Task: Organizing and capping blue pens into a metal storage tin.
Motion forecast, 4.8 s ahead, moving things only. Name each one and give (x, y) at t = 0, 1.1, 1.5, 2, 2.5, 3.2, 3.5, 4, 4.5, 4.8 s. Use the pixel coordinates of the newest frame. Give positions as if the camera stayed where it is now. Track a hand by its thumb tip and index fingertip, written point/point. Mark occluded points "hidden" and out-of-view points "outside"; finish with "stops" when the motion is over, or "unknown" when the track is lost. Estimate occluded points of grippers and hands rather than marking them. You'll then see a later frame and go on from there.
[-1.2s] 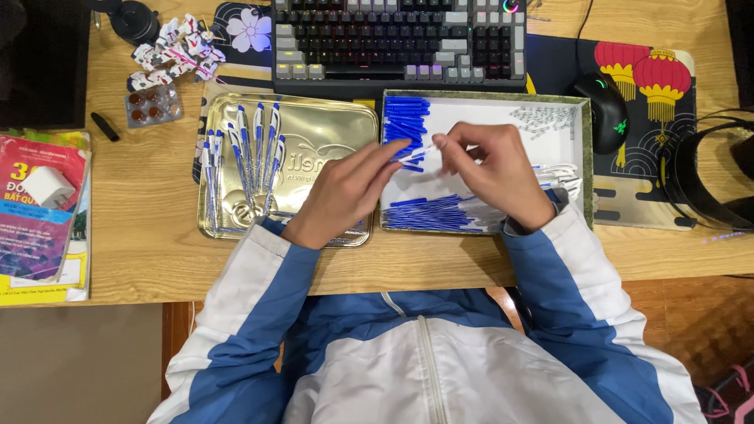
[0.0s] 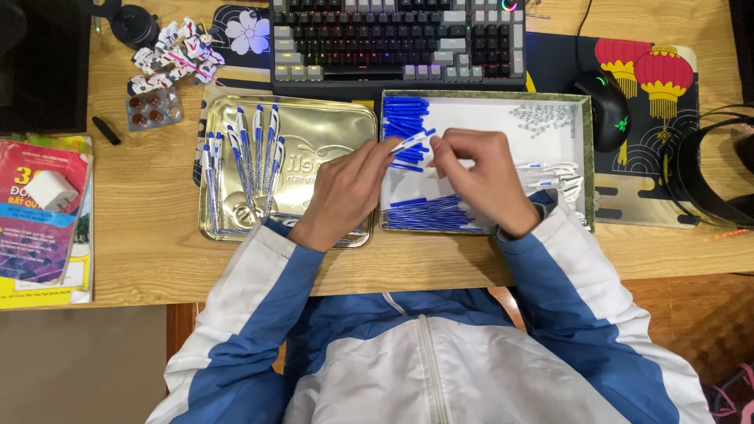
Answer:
white and blue pen with clear barrel: (408, 144) (391, 147) (391, 147) (393, 149) (395, 149) (394, 155) (398, 155) stops
short blue plastic pen tube: (408, 168) (404, 174) (392, 179) (390, 196) (391, 194) hidden hidden hidden hidden hidden
left hand: (389, 158)/(404, 139) (371, 153)/(388, 141) (370, 153)/(387, 143) (370, 153)/(389, 144) (373, 153)/(389, 146) (379, 156)/(396, 146) (379, 158)/(397, 145) (379, 161)/(399, 149) stops
right hand: (430, 140)/(442, 175) (415, 173)/(405, 169) (401, 190)/(396, 191) (398, 184)/(394, 184) (408, 192)/(401, 190) (391, 208)/(389, 208) (400, 190)/(396, 187) (401, 188)/(396, 181) stops

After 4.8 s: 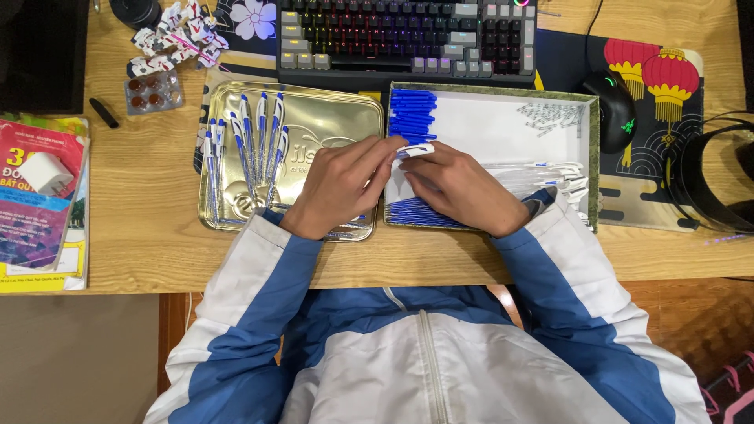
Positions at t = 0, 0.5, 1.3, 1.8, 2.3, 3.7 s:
white and blue pen with clear barrel: (411, 151) (412, 147) (375, 129) hidden hidden hidden
thin blue ink refill: hidden hidden (431, 126) (455, 106) (467, 110) (422, 193)
left hand: (393, 155)/(409, 145) (392, 153)/(407, 144) (367, 137)/(404, 116) (360, 140)/(402, 110) (355, 141)/(400, 121) (381, 151)/(417, 129)
right hand: (407, 178)/(402, 171) (425, 164)/(422, 136) (449, 130)/(444, 122) (509, 95)/(497, 101) (511, 102)/(500, 108) (426, 171)/(412, 150)

